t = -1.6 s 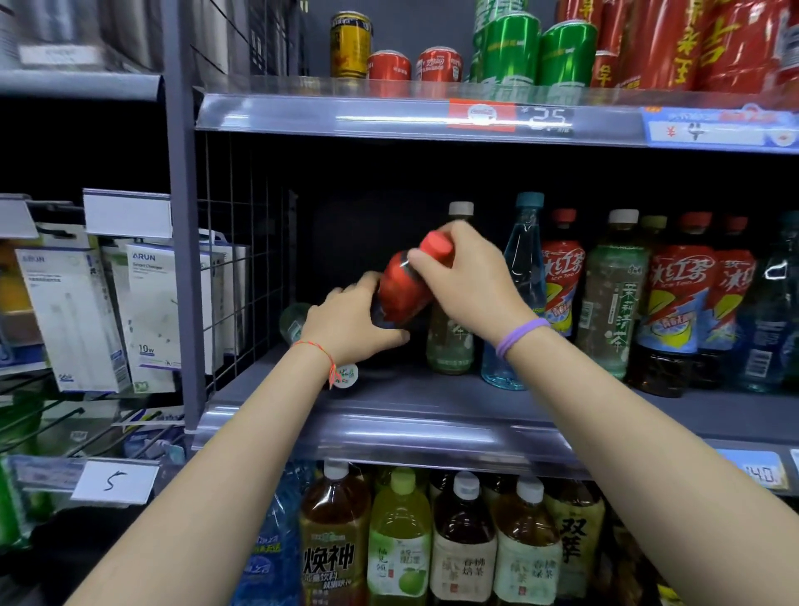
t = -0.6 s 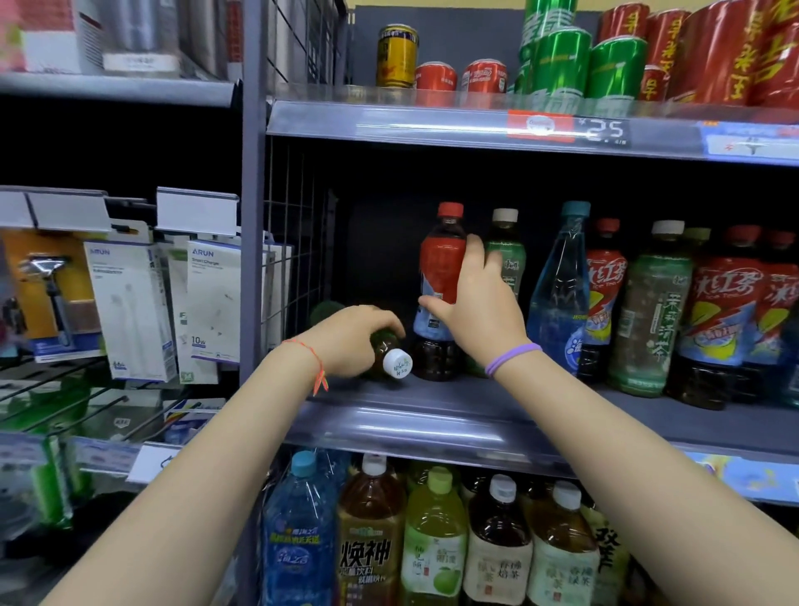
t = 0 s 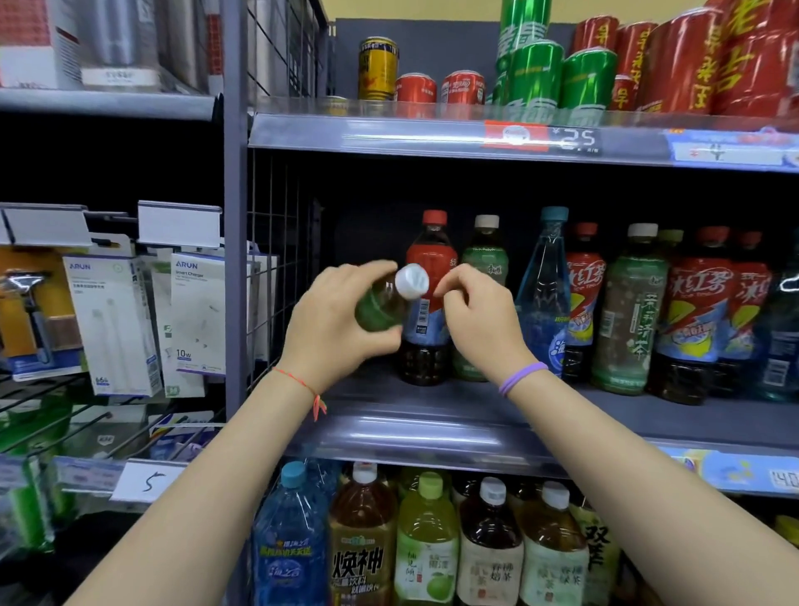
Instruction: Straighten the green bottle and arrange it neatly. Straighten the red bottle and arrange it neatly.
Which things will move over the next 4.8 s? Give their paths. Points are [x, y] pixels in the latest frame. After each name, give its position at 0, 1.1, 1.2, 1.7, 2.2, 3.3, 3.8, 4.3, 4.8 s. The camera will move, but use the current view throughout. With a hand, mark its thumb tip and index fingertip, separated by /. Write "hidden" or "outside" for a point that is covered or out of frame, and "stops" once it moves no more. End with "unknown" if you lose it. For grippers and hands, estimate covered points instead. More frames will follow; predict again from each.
red-label iced tea bottle: [428, 297] [428, 297] [428, 297] [428, 297] [428, 297] [428, 297] [446, 293] [462, 295] [465, 298]
white-capped green tea bottle: [385, 301] [381, 288] [423, 281] stops
white-capped green tea bottle: [482, 290] [482, 290] [482, 290] [482, 290] [482, 290] [504, 296] [494, 298] [502, 298] [513, 293]
clear blue-capped bottle: [544, 300] [544, 300] [544, 300] [541, 302] [501, 304] [337, 292] stops
left hand: [396, 325]/[394, 268] [373, 342]/[356, 327] [376, 340]/[362, 327] [479, 340]/[451, 318] [500, 304]/[479, 298] [446, 319]/[366, 286] [470, 334]/[417, 310] [478, 344]/[446, 323] [373, 309]/[313, 289]
right hand: [455, 292]/[439, 291] [423, 345]/[434, 340] [434, 328]/[443, 330] [518, 333]/[566, 325] [484, 349]/[518, 364] [496, 309]/[516, 284] [489, 326]/[521, 311] [497, 327]/[530, 310] [441, 331]/[467, 332]

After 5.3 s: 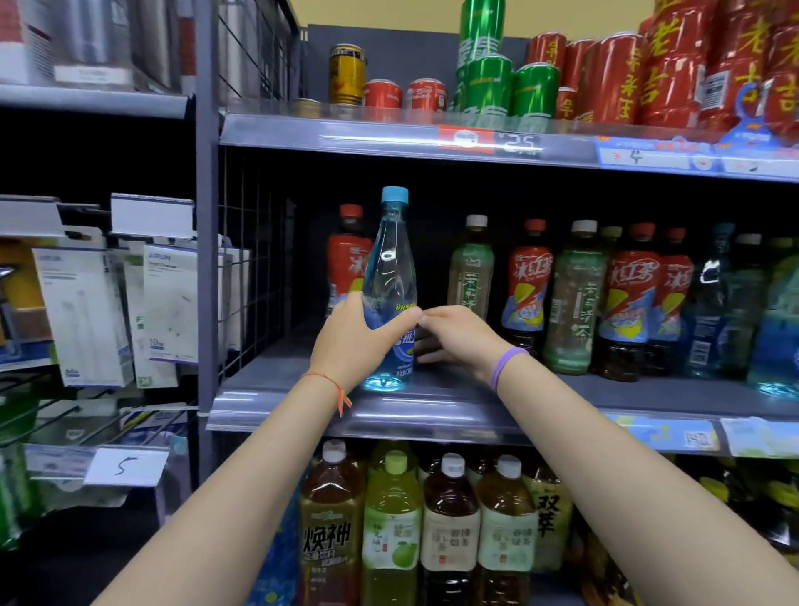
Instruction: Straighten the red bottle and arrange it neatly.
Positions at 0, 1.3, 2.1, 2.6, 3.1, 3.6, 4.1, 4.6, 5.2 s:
red-label iced tea bottle: [529, 290] [540, 294] [395, 292] stops
red-label iced tea bottle: [629, 301] [629, 301] [629, 301] [620, 300] [597, 302] [594, 303] [535, 297] [397, 290] [313, 285]
red-label iced tea bottle: [668, 300] [668, 300] [668, 300] [668, 300] [666, 302] [663, 303] [602, 303] [458, 294] [387, 290]
clear blue-capped bottle: [391, 290] [468, 289] [476, 286] stops
left hand: [422, 309]/[382, 321] [473, 330]/[442, 340] [469, 328]/[448, 270] [608, 342]/[584, 317] [635, 318]/[589, 309] [636, 316]/[589, 307] [574, 318]/[526, 301] [426, 309]/[380, 300] [331, 301]/[275, 247]
right hand: [431, 319]/[413, 323] [526, 349]/[517, 326] [580, 330]/[593, 312] [607, 334]/[630, 335] [676, 326]/[690, 327] [651, 325]/[660, 331] [593, 338]/[588, 327] [442, 329]/[446, 317] [353, 316]/[367, 307]

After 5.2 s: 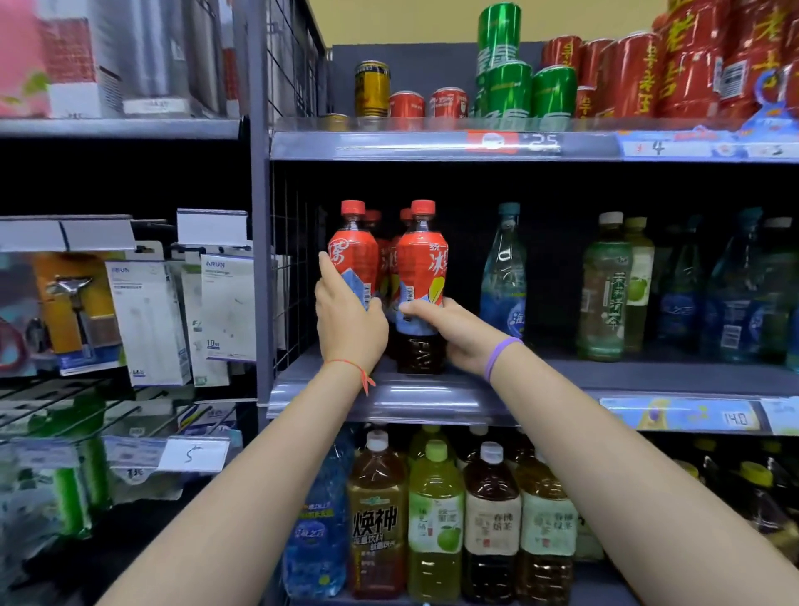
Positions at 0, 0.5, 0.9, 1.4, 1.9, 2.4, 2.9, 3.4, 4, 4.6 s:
red-label iced tea bottle: [353, 285] [331, 286] stops
red-label iced tea bottle: [422, 286] [394, 284] [387, 287] stops
white-capped green tea bottle: [423, 272] [423, 272] [423, 272] [423, 272] [423, 272] [421, 272] [434, 276] [561, 290] [689, 287] [681, 287]
clear blue-capped bottle: [504, 280] [504, 280] [504, 280] [456, 274] [517, 283] [534, 273] [534, 273] [534, 273] [532, 281] [494, 282]
left hand: [371, 299]/[320, 250] [391, 281]/[374, 225] [482, 293]/[438, 281] [477, 289]/[427, 251] [466, 293]/[452, 287] [443, 288]/[421, 283] [455, 308]/[414, 299] [555, 329]/[545, 311] [547, 325]/[536, 251] [500, 330]/[505, 256]
right hand: [393, 311]/[402, 304] [385, 318]/[377, 319] [526, 293]/[545, 282] [495, 335]/[470, 318] [498, 307]/[530, 293] [458, 276]/[444, 287] [454, 279]/[439, 290] [546, 300]/[583, 297] [648, 314]/[664, 269] [497, 303]/[488, 315]

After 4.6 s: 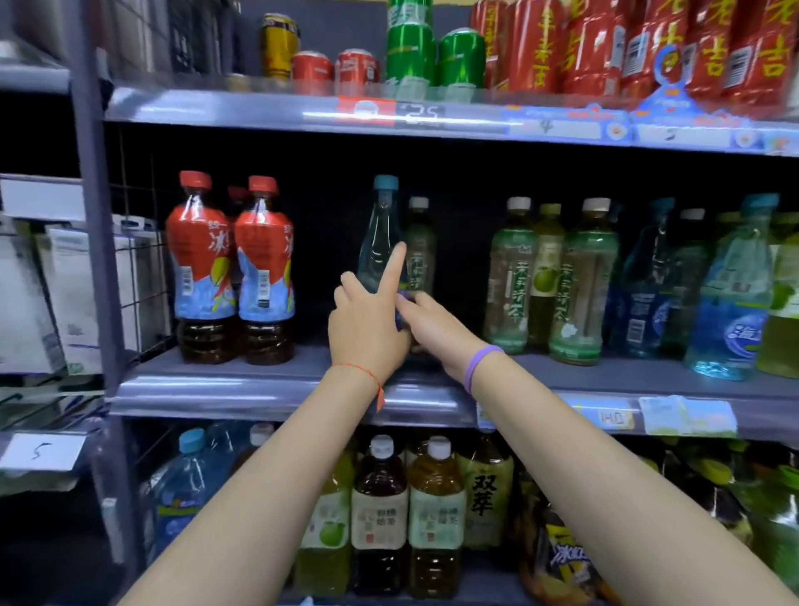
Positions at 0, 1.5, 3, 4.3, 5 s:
clear blue-capped bottle: [382, 269] [345, 272] stops
clear blue-capped bottle: [648, 279] [640, 276] [446, 273] [362, 256] [362, 256]
clear blue-capped bottle: [737, 289] [737, 289] [515, 279] [401, 257] [401, 257]
left hand: [392, 320]/[394, 241] [619, 325]/[607, 309] [465, 320]/[427, 274] [607, 274]/[610, 211] [609, 256]/[586, 218]
right hand: [388, 292]/[387, 303] [623, 302]/[618, 266] [508, 302]/[529, 329] [603, 269]/[621, 239] [622, 283]/[613, 264]

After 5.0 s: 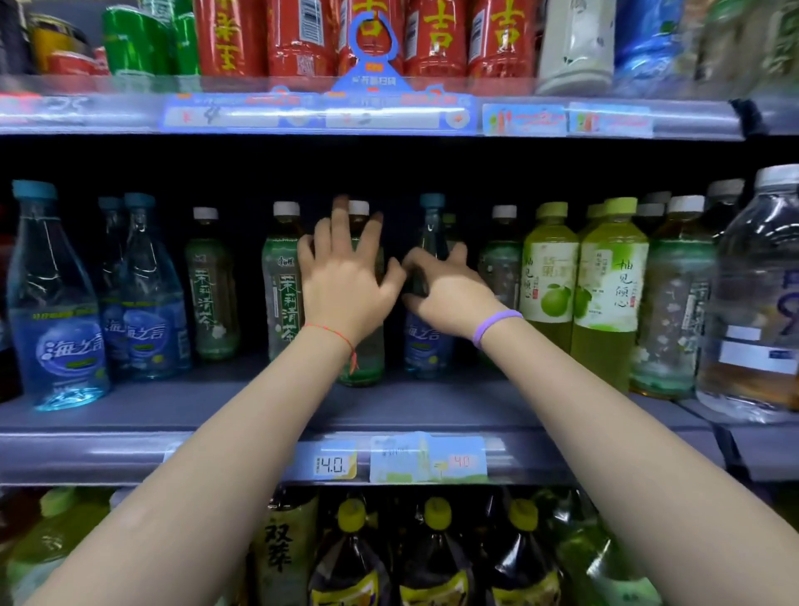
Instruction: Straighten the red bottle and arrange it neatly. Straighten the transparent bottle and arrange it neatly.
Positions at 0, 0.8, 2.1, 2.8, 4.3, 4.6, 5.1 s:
white-capped green tea bottle: [361, 295] [361, 295] [361, 295] [338, 300] [468, 283] stops
white-capped green tea bottle: [211, 285] [211, 285] [240, 277] [231, 300] [407, 305] [432, 306] [481, 299]
white-capped green tea bottle: [286, 287] [286, 287] [286, 287] [289, 299] [451, 296] [461, 288] [461, 288]
clear blue-capped bottle: [429, 287] [183, 299] [114, 298] stops
left hand: [385, 264]/[367, 222] [141, 295]/[110, 231] [261, 270]/[248, 229] [264, 279]/[229, 207] [434, 298]/[381, 271] [426, 290]/[397, 264] [370, 316]/[375, 325]
right hand: [409, 294]/[404, 272] [168, 300]/[142, 228] [279, 264]/[288, 238] [279, 248]/[271, 208] [464, 269]/[486, 284] [463, 255]/[472, 268] [365, 288]/[361, 263]

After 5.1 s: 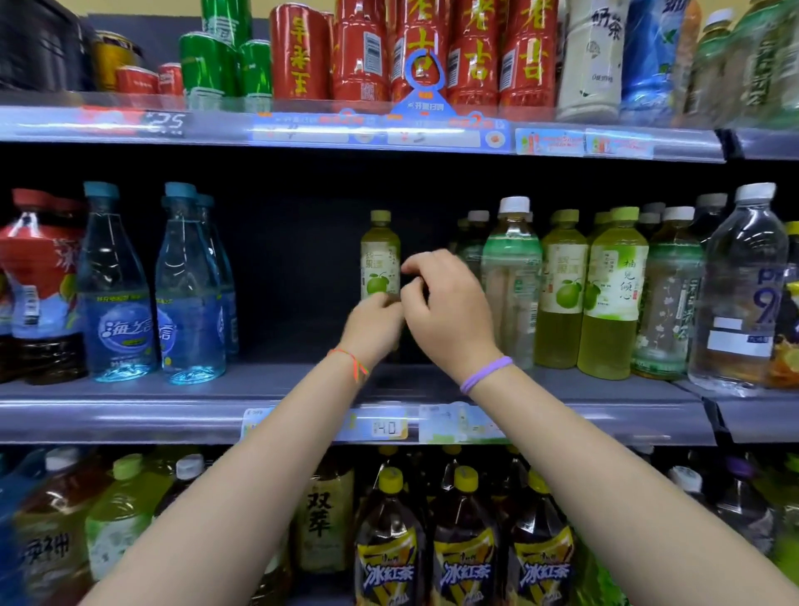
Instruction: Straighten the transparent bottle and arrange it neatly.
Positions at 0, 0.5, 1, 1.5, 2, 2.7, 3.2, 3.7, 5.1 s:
white-capped green tea bottle: [501, 277] [501, 277] [501, 277] [501, 277] [501, 277] [468, 278] hidden hidden hidden
white-capped green tea bottle: [512, 287] [512, 287] [512, 287] [510, 293] [452, 289] [388, 281] [375, 273] stops
white-capped green tea bottle: [492, 281] [492, 281] [492, 281] hidden hidden [431, 283] [418, 280] [406, 276] [399, 270]
yellow-green fruit drink bottle: [380, 277] [359, 281] [255, 288] stops
yellow-green fruit drink bottle: [465, 268] [465, 268] [465, 268] [465, 268] [465, 268] [465, 268] [465, 268] [464, 267] [342, 292]
left hand: [413, 304]/[415, 313] [327, 323]/[308, 286] [351, 317]/[340, 250] [530, 339]/[467, 269] [474, 329]/[416, 275] [419, 313]/[421, 242] [411, 310]/[423, 266] [431, 294]/[432, 266] [326, 284]/[304, 244]
right hand: [417, 279]/[410, 258] [343, 259]/[366, 284] [372, 266]/[375, 252] [536, 255]/[513, 274] [498, 290]/[479, 301] [471, 297]/[469, 290] [440, 277]/[425, 286] [446, 285]/[456, 281] [321, 308]/[349, 304]

